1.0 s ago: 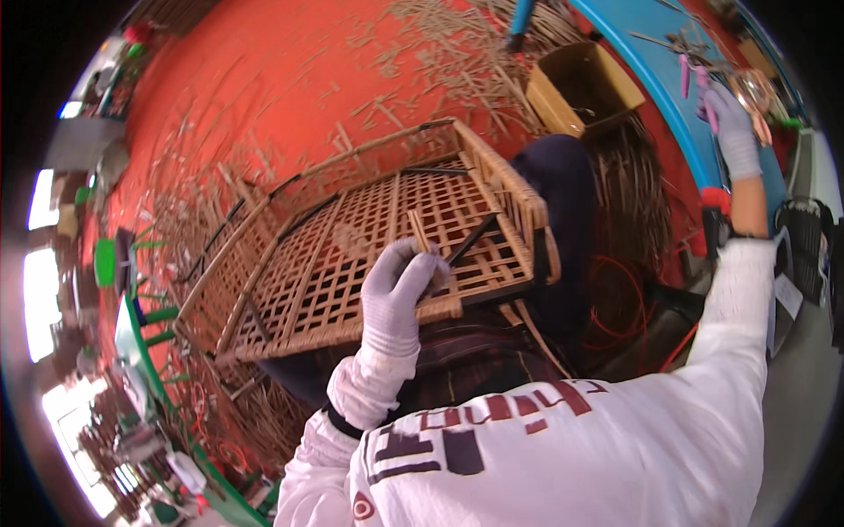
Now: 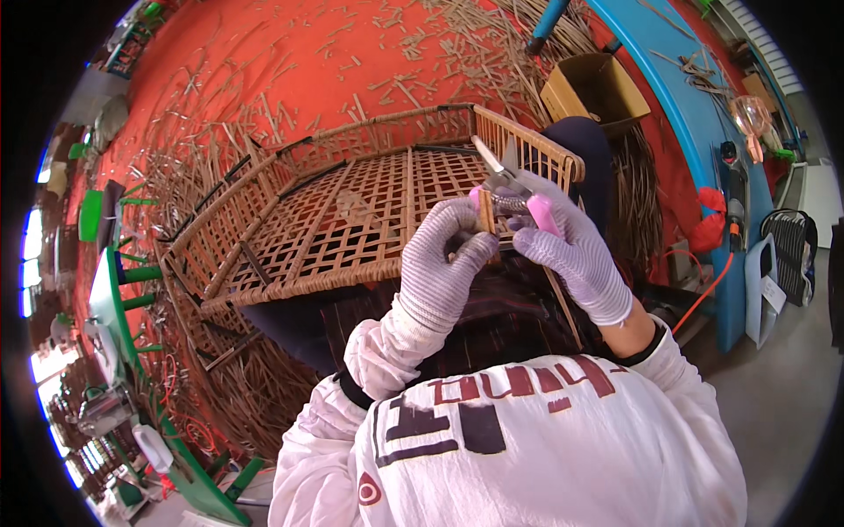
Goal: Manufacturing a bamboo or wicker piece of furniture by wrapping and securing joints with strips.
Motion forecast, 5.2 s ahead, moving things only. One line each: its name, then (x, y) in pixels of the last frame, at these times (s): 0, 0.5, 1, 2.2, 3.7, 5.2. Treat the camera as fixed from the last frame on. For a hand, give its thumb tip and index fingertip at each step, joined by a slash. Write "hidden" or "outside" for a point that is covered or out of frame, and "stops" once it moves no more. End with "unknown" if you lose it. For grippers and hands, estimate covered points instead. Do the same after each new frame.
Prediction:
pink-handled pruning shears: (512, 190) (529, 234) (514, 235) (513, 220) (721, 216) (715, 258)
short wicker strips: (487, 215) (472, 211) (476, 213) (454, 197) (455, 214) hidden
woven wicker furniture frame: (369, 211) (369, 211) (369, 211) (369, 211) (369, 211) (386, 216)
left hand: (492, 244)/(485, 228) (477, 229)/(477, 222) (479, 239)/(478, 224) (448, 212)/(450, 213) (460, 224)/(464, 223) (450, 282)/(456, 247)
right hand: (521, 227)/(511, 186) (505, 265)/(513, 217) (481, 277)/(517, 233) (470, 254)/(505, 214) (709, 201)/(726, 218) (546, 259)/(530, 242)

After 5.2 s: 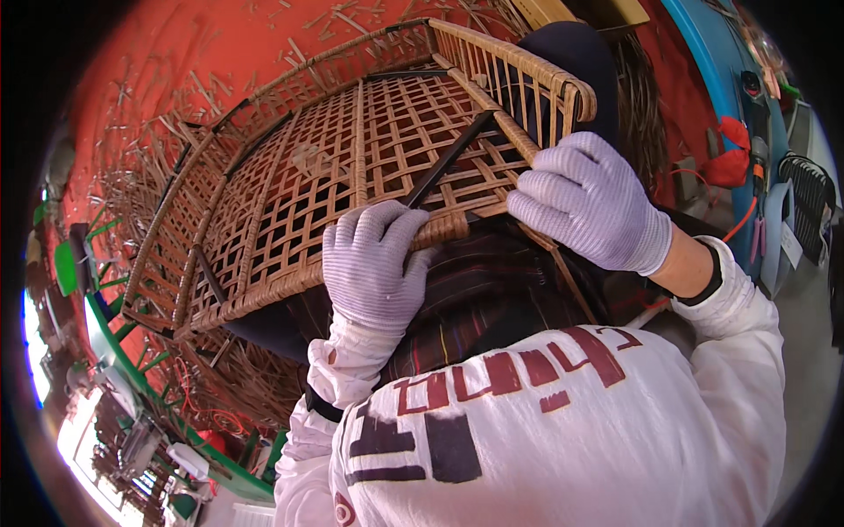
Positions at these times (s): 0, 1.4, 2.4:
right hand: (543, 219)/(518, 200) (519, 223)/(493, 204) (505, 210)/(486, 199)

